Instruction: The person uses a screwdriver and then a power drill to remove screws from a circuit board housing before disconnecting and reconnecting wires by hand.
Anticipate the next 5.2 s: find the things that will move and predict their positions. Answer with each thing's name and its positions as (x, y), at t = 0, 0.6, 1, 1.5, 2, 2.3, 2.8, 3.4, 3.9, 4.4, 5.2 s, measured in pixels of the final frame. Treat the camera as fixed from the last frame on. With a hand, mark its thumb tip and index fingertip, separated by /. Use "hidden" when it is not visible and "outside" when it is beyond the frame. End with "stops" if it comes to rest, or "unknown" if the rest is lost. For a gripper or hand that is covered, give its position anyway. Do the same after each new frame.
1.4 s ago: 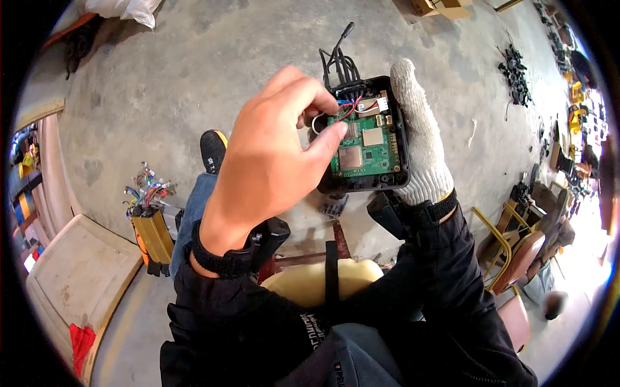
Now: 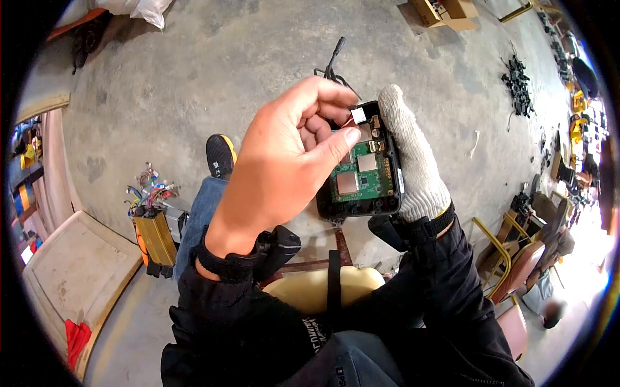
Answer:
white wire connector: (358, 115) (340, 105) (360, 126) (366, 125) (363, 122) (363, 120) (361, 119) (363, 119) hidden hidden hidden
left hand: (350, 126)/(352, 110) (335, 113)/(339, 98) (347, 123)/(352, 111) (358, 132)/(359, 120) (355, 123)/(358, 117) (353, 121)/(355, 116) (351, 120)/(349, 116) (351, 119)/(352, 116) (351, 120)/(352, 116) (350, 121)/(351, 118) (347, 125)/(343, 126)
right hand: (388, 89)/(345, 99) (384, 91)/(343, 103) (391, 90)/(348, 110) (391, 89)/(346, 111) (398, 93)/(342, 111) (397, 93)/(345, 111) (387, 94)/(347, 109) (394, 95)/(344, 116) (382, 93)/(343, 112) (386, 94)/(344, 110) (379, 101)/(343, 108)

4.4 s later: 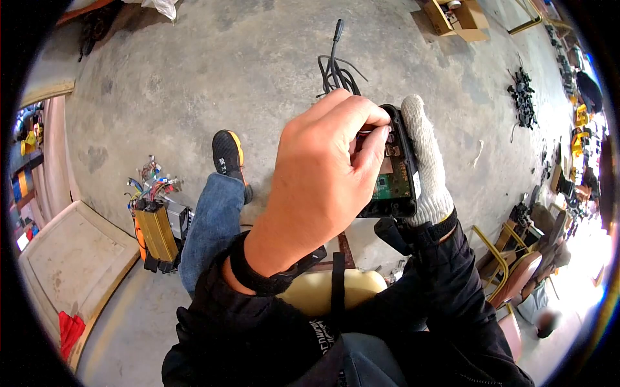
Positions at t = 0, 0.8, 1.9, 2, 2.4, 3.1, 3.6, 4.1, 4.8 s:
black circuit board housing with cables: (381, 164) (382, 170) (389, 143) (380, 138) (359, 123) (351, 113) (354, 110) (341, 111) (348, 111)
white wire connector: hidden hidden (415, 108) (408, 107) (383, 91) (378, 80) (383, 77) (371, 78) (380, 79)
left hand: (379, 126)/(382, 123) (375, 130)/(372, 131) (347, 91)/(368, 99) (350, 93)/(372, 99) (336, 89)/(354, 94) (346, 110)/(334, 77) (354, 117)/(337, 72) (356, 105)/(341, 79) (338, 83)/(340, 75)
right hand: (410, 102)/(369, 114) (403, 109)/(368, 112) (437, 89)/(387, 88) (430, 89)/(386, 85) (420, 94)/(391, 90) (396, 109)/(367, 110) (403, 105)/(370, 100) (385, 122)/(363, 105) (396, 118)/(366, 104)

